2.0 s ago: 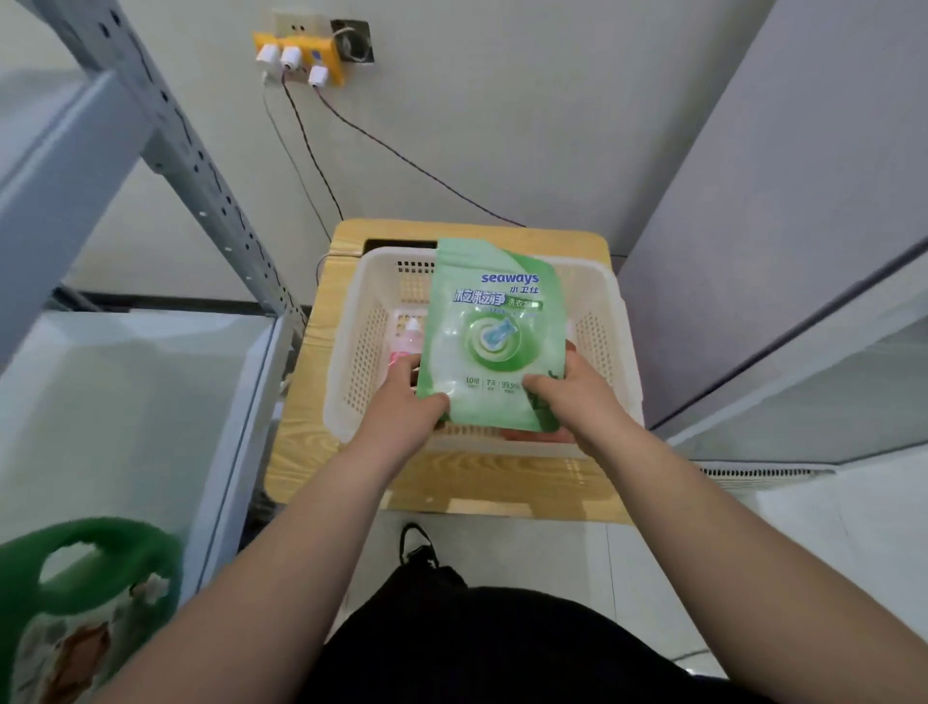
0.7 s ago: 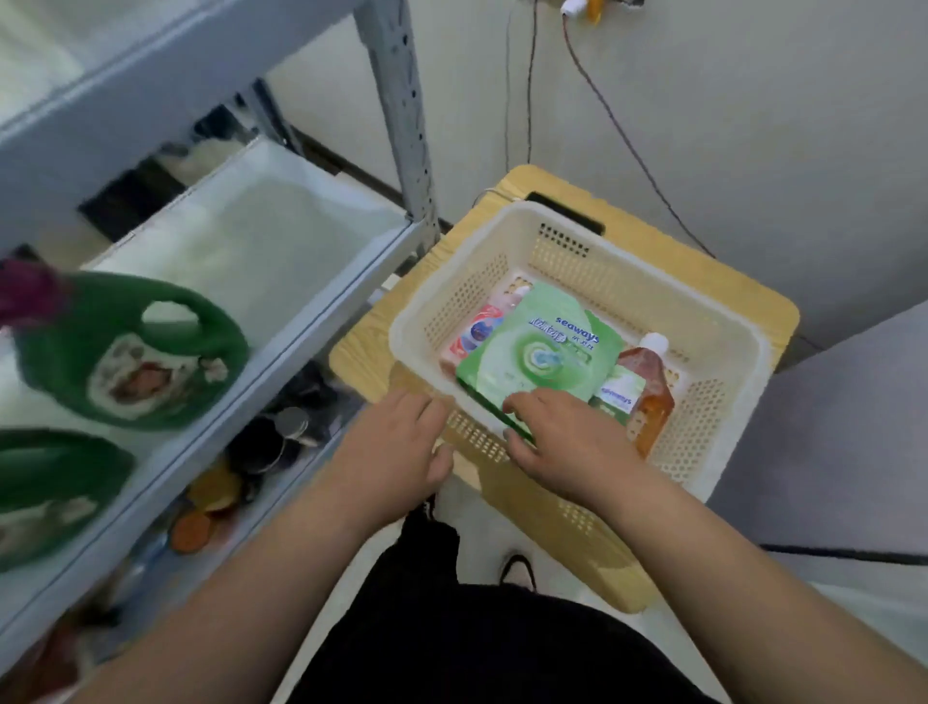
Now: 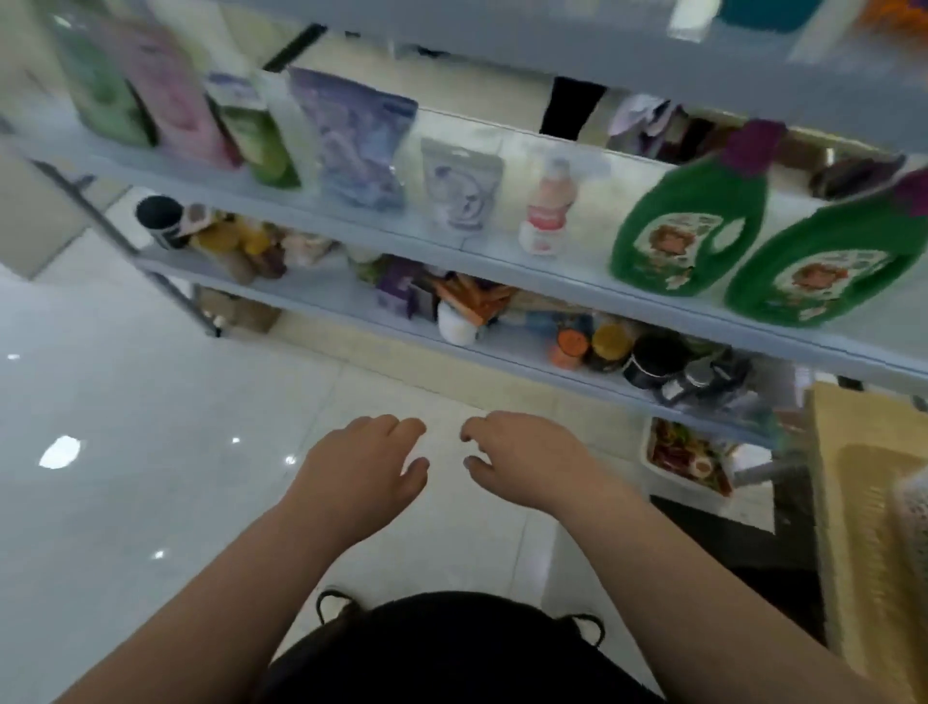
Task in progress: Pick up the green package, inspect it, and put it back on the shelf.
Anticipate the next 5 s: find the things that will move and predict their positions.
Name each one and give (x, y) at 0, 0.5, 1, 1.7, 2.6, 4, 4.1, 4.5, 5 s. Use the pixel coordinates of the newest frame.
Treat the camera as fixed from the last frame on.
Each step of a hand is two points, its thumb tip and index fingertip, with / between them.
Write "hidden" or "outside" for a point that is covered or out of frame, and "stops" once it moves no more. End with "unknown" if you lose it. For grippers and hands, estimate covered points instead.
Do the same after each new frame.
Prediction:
green Seaways laundry pod pouch: (93, 70) (93, 70) (93, 70) (93, 70) (20, 102) outside outside outside outside
left hand: (422, 459)/(416, 436) (60, 449)/(65, 420) outside (30, 119)/(37, 107) outside outside outside outside outside
right hand: (463, 448)/(458, 424) (128, 433)/(137, 415) (50, 276)/(57, 273) (74, 154)/(93, 162) (2, 126)/(66, 127) outside outside outside outside

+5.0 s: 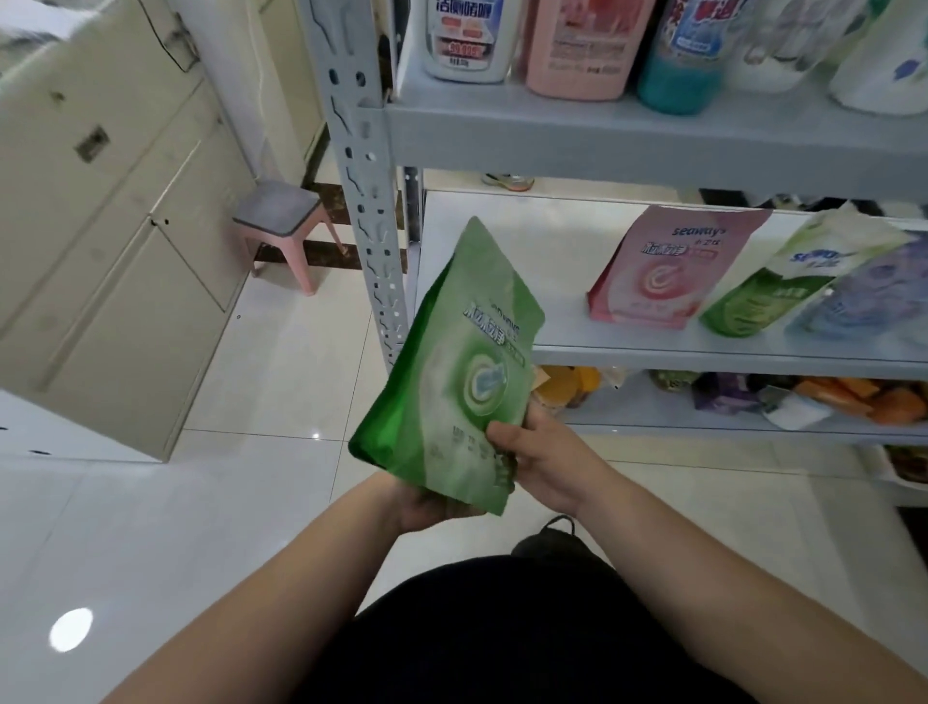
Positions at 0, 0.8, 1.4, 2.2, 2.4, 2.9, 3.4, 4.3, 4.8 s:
green Seaways laundry pod pouch: (461, 377) (530, 277) (525, 269) (527, 253) (527, 253) (527, 253) (538, 262) (526, 321) (538, 359)
left hand: (477, 431)/(500, 445) (482, 311)/(485, 297) (482, 327)/(482, 312) (497, 353)/(486, 332) (513, 372)/(506, 359) (552, 339)/(549, 304) (548, 319)/(538, 281) (475, 299)/(478, 314) (492, 309)/(493, 303)
right hand: (483, 434)/(477, 394) (558, 293)/(564, 282) (559, 312)/(571, 302) (563, 352)/(561, 341) (583, 375)/(584, 379) (634, 374)/(632, 379) (615, 335)/(607, 323) (547, 326)/(561, 313) (550, 308)/(546, 318)

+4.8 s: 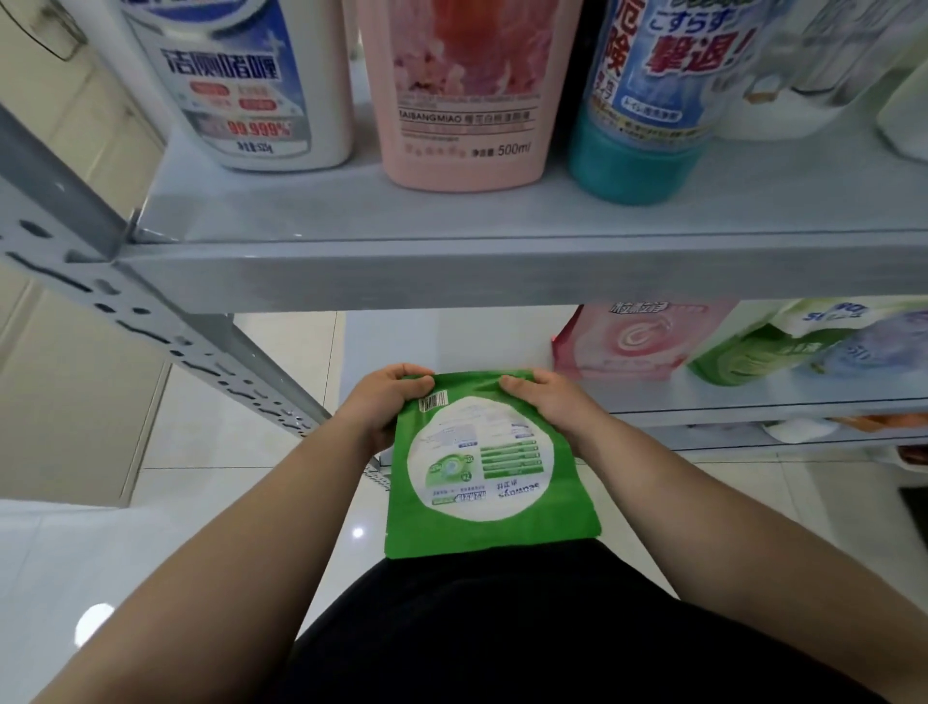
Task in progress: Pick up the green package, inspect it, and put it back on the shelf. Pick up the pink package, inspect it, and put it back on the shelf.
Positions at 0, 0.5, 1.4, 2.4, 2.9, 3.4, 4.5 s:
green Seaways laundry pod pouch: (483, 464) (470, 365) (460, 340) (460, 333) (467, 326) stops
pink Seaways laundry pod pouch: (641, 337) (641, 337) (641, 337) (641, 337) (641, 337) (641, 337) (683, 495)
left hand: (429, 388)/(430, 382) (421, 388)/(427, 363) (414, 371)/(394, 363) (414, 381)/(406, 379) (441, 443)/(432, 422) (618, 330)/(567, 290) (657, 543)/(619, 524)
right hand: (501, 383)/(498, 389) (510, 344)/(508, 349) (487, 357)/(515, 347) (499, 371)/(511, 360) (537, 431)/(535, 405) (650, 434)/(639, 418) (699, 510)/(688, 488)

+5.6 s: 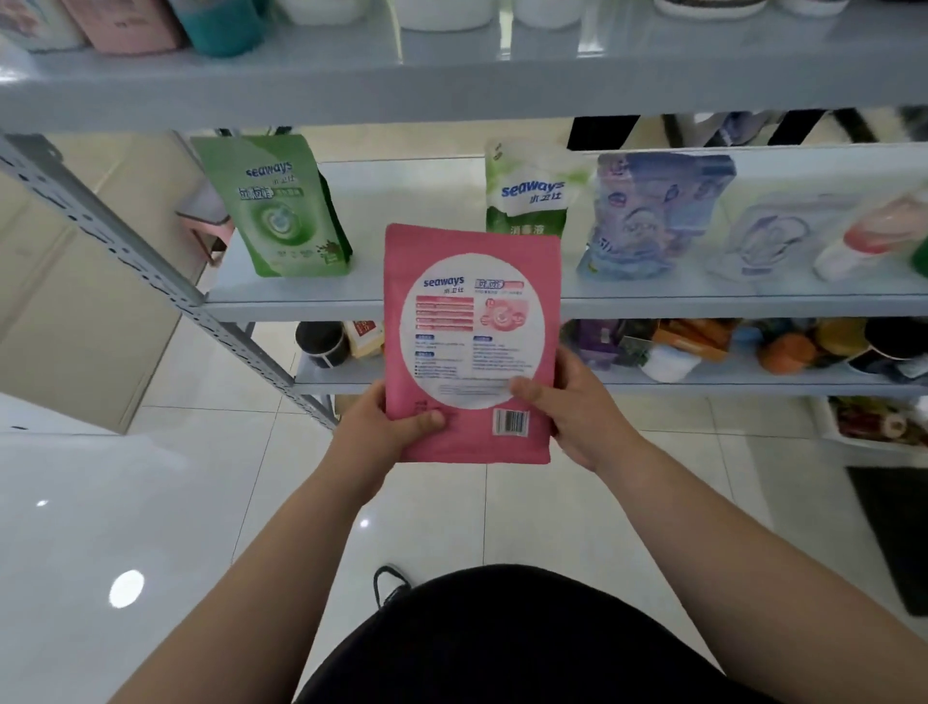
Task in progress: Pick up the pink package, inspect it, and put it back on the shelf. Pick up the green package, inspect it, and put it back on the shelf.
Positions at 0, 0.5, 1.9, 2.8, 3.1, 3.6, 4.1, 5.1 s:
pink Seaways laundry pod pouch: (473, 344) (506, 399) (381, 292) (397, 221) (396, 220) stops
green and white antiseptic refill pouch: (532, 192) (532, 192) (532, 192) (532, 192) (532, 192) (532, 192) (532, 192) (582, 273)
left hand: (457, 420)/(427, 380) (455, 447)/(462, 435) (329, 364)/(332, 349) (373, 262)/(359, 232) (367, 274)/(350, 245) (412, 343)/(414, 329) (517, 237)/(486, 211) (546, 275)/(544, 297)
right hand: (508, 384)/(515, 346) (527, 416)/(519, 407) (419, 321)/(430, 319) (436, 222)/(439, 233) (428, 234)/(438, 234) (461, 351)/(468, 348) (552, 340)/(553, 334) (570, 267)/(567, 260)

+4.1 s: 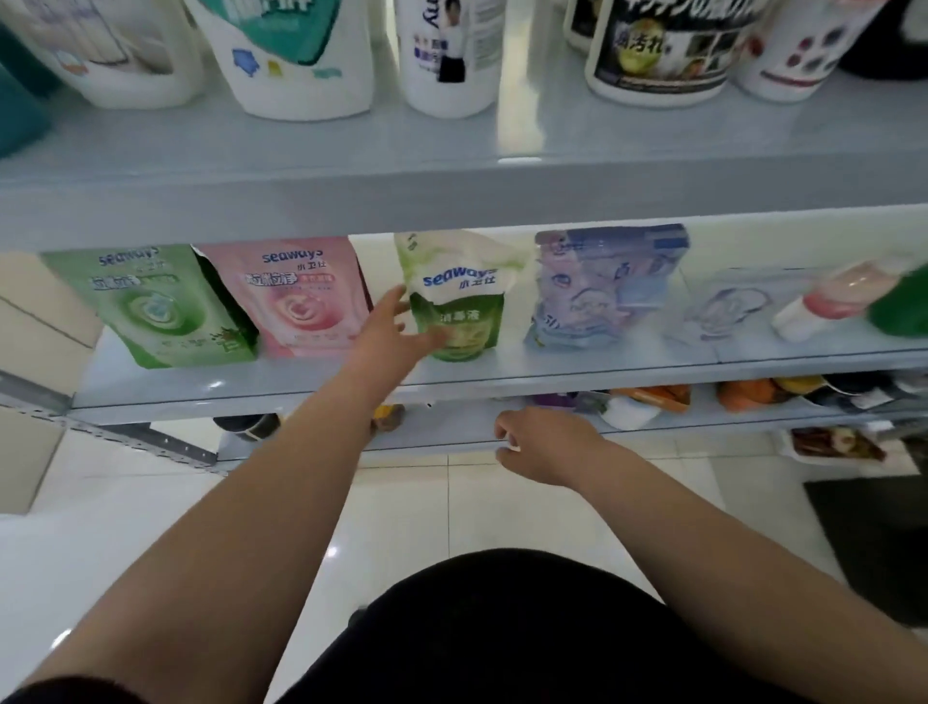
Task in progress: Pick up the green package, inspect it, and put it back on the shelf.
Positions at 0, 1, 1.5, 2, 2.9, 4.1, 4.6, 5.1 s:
green and white antiseptic refill pouch: (460, 295) (524, 384) (358, 457) (391, 475) (635, 466) (470, 354) (458, 325) (445, 296)
left hand: (448, 329)/(412, 292) (482, 388)/(483, 406) (401, 472)/(411, 502) (343, 541)/(389, 512) (632, 523)/(652, 526) (441, 407)/(448, 400) (420, 365)/(420, 348) (415, 436)/(415, 380)
right hand: (498, 447)/(499, 432) (511, 373)/(507, 359) (391, 381)/(387, 418) (402, 449)/(426, 414) (635, 436)/(545, 443) (500, 345)/(493, 343) (492, 329)/(481, 312) (474, 290)/(465, 279)

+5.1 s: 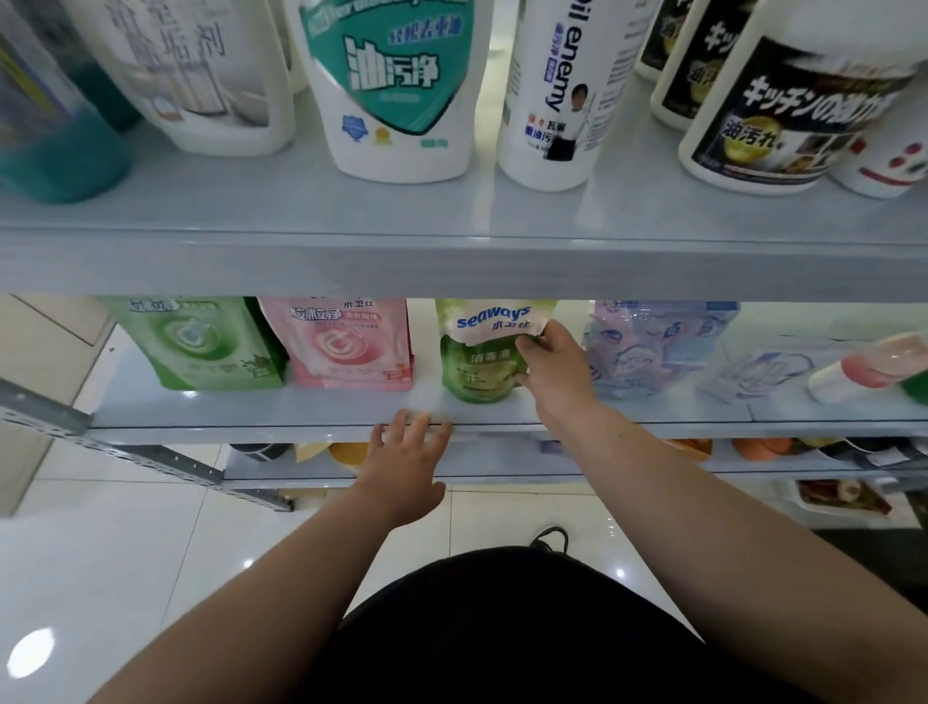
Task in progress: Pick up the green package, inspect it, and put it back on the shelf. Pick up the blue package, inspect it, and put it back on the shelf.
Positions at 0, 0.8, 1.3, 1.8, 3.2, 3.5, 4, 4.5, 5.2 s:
blue-purple Bofon laundry pod bag: (655, 345) (655, 345) (633, 340) (648, 379) (722, 545) (754, 543) (784, 550) (785, 524) (673, 448)
left hand: (444, 479)/(445, 419) (484, 485)/(493, 436) (629, 362)/(603, 336) (629, 393)/(635, 377) (607, 559)/(670, 578) (804, 650)/(753, 585) (818, 614)/(839, 617) (852, 615)/(856, 612) (766, 530)/(687, 486)
right hand: (518, 337)/(512, 326) (551, 448)/(546, 447) (655, 467)/(642, 456) (705, 444)/(697, 394) (804, 626)/(778, 570) (837, 609)/(826, 553) (889, 499)/(823, 531) (893, 575)/(765, 514) (740, 454)/(720, 448)

